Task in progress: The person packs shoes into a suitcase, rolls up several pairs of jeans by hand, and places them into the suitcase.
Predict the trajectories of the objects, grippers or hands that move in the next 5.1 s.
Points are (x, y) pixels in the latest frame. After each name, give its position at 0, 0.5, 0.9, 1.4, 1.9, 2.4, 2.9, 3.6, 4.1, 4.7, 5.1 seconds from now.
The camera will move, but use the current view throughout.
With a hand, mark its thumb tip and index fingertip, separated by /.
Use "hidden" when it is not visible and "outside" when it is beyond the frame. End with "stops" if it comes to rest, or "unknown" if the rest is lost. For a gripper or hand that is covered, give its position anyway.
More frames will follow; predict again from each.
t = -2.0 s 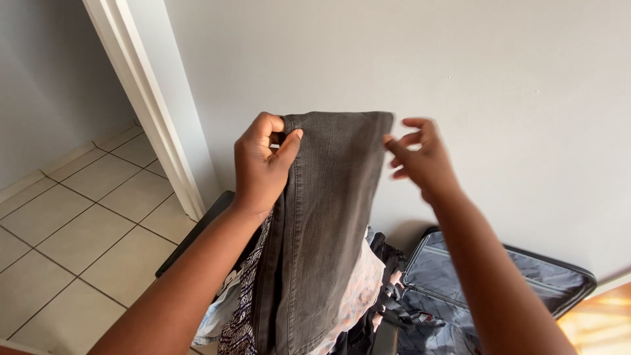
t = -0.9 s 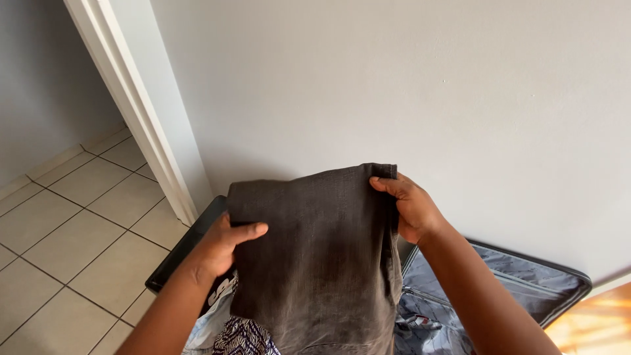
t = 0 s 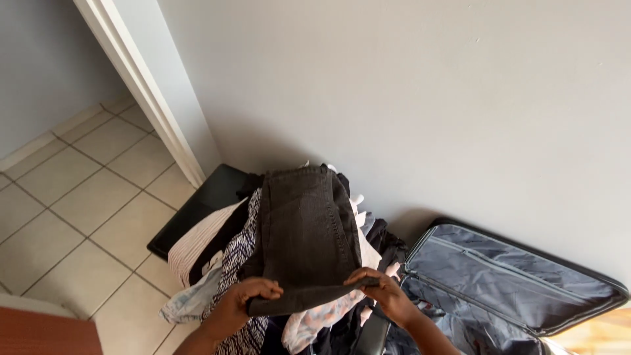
dark grey jeans: (308, 242) (309, 248) (311, 240) (308, 220) (309, 216) (308, 204) (311, 192) (308, 208) (305, 211) (307, 215) (318, 211)
left hand: (272, 306)/(275, 298) (271, 305)/(267, 303) (304, 333)/(307, 291) (291, 289)/(301, 271) (267, 247)/(268, 239) (294, 249)/(300, 221) (294, 213)/(295, 212) (257, 236)/(250, 243) (250, 228)/(259, 229) (293, 241)/(297, 218) (298, 229)/(291, 224)
right hand: (364, 288)/(352, 282) (348, 291)/(348, 289) (347, 288)/(350, 288) (334, 300)/(328, 260) (345, 245)/(346, 238) (350, 213)/(355, 215) (349, 218)/(356, 196) (355, 203)/(367, 203) (361, 204)/(365, 211) (355, 216)/(360, 228) (378, 220)/(376, 226)

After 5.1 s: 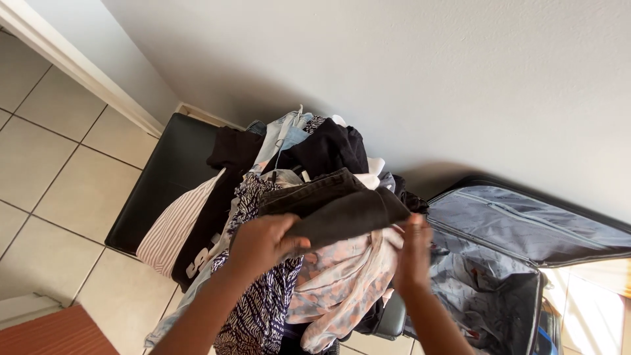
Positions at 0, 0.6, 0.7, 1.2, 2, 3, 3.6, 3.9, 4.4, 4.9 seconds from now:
dark grey jeans: (330, 212) (301, 196) (304, 185) (343, 225) (443, 290) (396, 215) (395, 219) (393, 248) stops
left hand: (307, 243)/(295, 227) (277, 189)/(276, 183) (274, 186)/(278, 180) (332, 245)/(339, 227) (469, 305)/(455, 297) (402, 239)/(391, 228) (404, 250)/(400, 236) (423, 276)/(424, 256) (478, 306)/(489, 276) (416, 330)/(410, 302)
right hand: (411, 216)/(403, 215) (324, 217)/(331, 199) (327, 216)/(339, 188) (403, 257)/(386, 218) (491, 294)/(476, 280) (404, 238)/(416, 227) (401, 239)/(405, 227) (423, 262)/(425, 246) (471, 305)/(481, 273) (445, 308)/(447, 273)

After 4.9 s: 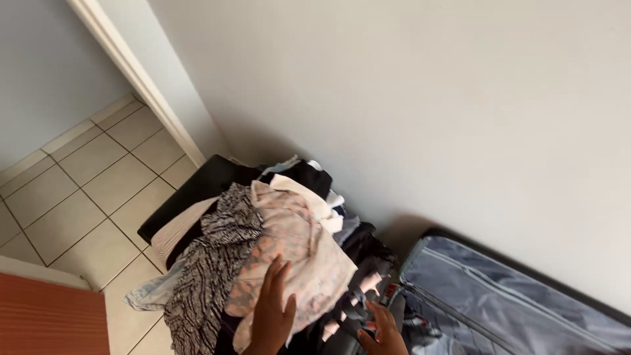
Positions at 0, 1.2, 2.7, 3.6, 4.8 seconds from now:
light blue jeans: hidden hidden (287, 181) (288, 204) (5, 203)
bunch of zigzag-print, pink floral and black clothes: (266, 256) (275, 253) (304, 276) (314, 267) (258, 264)
left hand: (292, 297)/(288, 262) (244, 205)/(239, 187) (266, 211)/(283, 186) (276, 224)/(287, 219) outside
right hand: (361, 329)/(374, 299) (258, 223)/(279, 196) (296, 199)/(305, 207) (303, 235)/(321, 231) (295, 192)/(325, 191)

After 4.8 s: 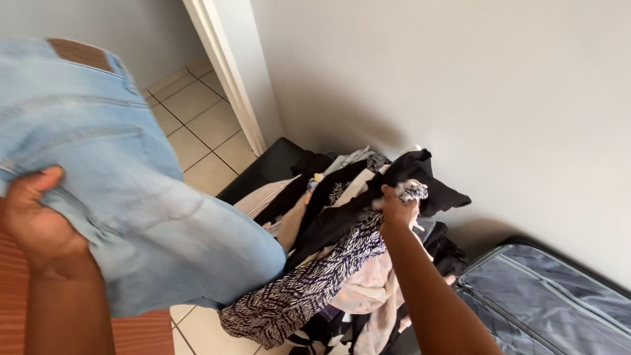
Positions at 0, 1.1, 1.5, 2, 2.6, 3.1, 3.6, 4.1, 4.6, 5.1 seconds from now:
light blue jeans: (133, 182) (94, 128) (160, 184) (216, 157) (288, 163) (383, 176) (378, 212) (381, 204) (392, 206) (399, 190)
bunch of zigzag-print, pink floral and black clothes: (345, 256) (310, 314) stops
left hand: (45, 170)/(47, 137) outside (31, 169)/(113, 159) (133, 143)/(155, 133) (153, 5)/outside (272, 106)/(293, 122) (294, 101)/(310, 116) (287, 93)/(292, 99) (323, 130)/(315, 117) (339, 93)/(320, 70)
right hand: (386, 188)/(409, 188) (234, 156)/(217, 145) (188, 96)/(165, 105) (298, 42)/(259, 38) (398, 81)/(376, 83) (405, 114)/(399, 110) (441, 138)/(436, 145) (461, 141)/(450, 146) (458, 164)/(456, 151) (501, 180)/(484, 166)

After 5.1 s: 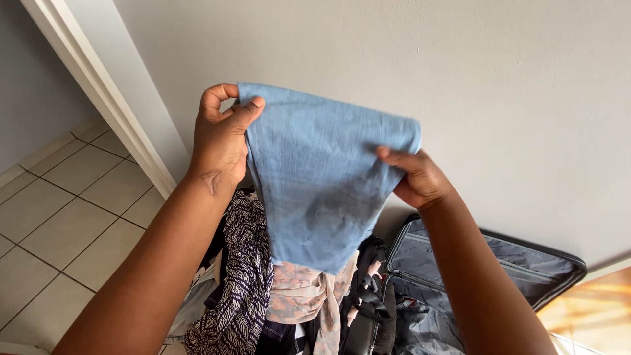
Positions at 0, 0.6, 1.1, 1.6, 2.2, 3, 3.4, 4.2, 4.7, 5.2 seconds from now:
light blue jeans: (323, 173) (317, 188) (328, 211) (327, 217) (346, 233) (277, 197) (275, 227) (269, 218) (270, 215) (278, 221)
left hand: (259, 107)/(242, 93) (275, 158)/(259, 110) (318, 175)/(305, 164) (329, 151)/(314, 122) (293, 192)/(284, 139) (239, 262)/(241, 244) (252, 295)/(245, 282) (265, 282)/(269, 249) (250, 277)/(253, 248) (235, 257)/(236, 255)
right hand: (390, 148)/(380, 143) (377, 164)/(376, 154) (367, 166)/(363, 161) (333, 252)/(347, 168) (376, 184)/(364, 174) (339, 230)/(323, 220) (327, 268)/(318, 262) (306, 238)/(319, 218) (323, 246)/(306, 232) (328, 217)/(328, 214)

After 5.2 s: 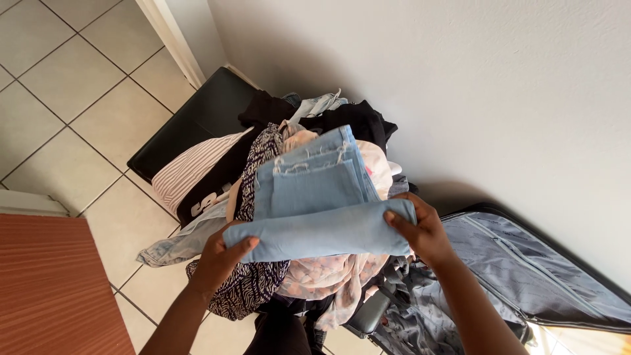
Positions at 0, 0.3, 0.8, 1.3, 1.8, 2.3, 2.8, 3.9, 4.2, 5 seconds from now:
light blue jeans: (315, 205) (313, 204) (310, 201) (308, 186) (354, 237) (391, 272) (428, 295) (417, 232) (415, 233) (416, 238)
left hand: (255, 242)/(256, 233) (266, 234)/(249, 213) (301, 249)/(301, 203) (286, 192)/(297, 189) (332, 225)/(339, 223) (414, 288)/(405, 250) (441, 289)/(424, 262) (418, 239)/(416, 225) (415, 239)/(414, 225) (425, 246)/(431, 243)
right hand: (384, 219)/(383, 212) (363, 205)/(375, 192) (403, 199)/(392, 196) (357, 201)/(332, 186) (389, 243)/(357, 226) (419, 277)/(392, 259) (451, 297)/(437, 285) (423, 235)/(428, 229) (418, 235)/(425, 232) (412, 248)/(419, 242)

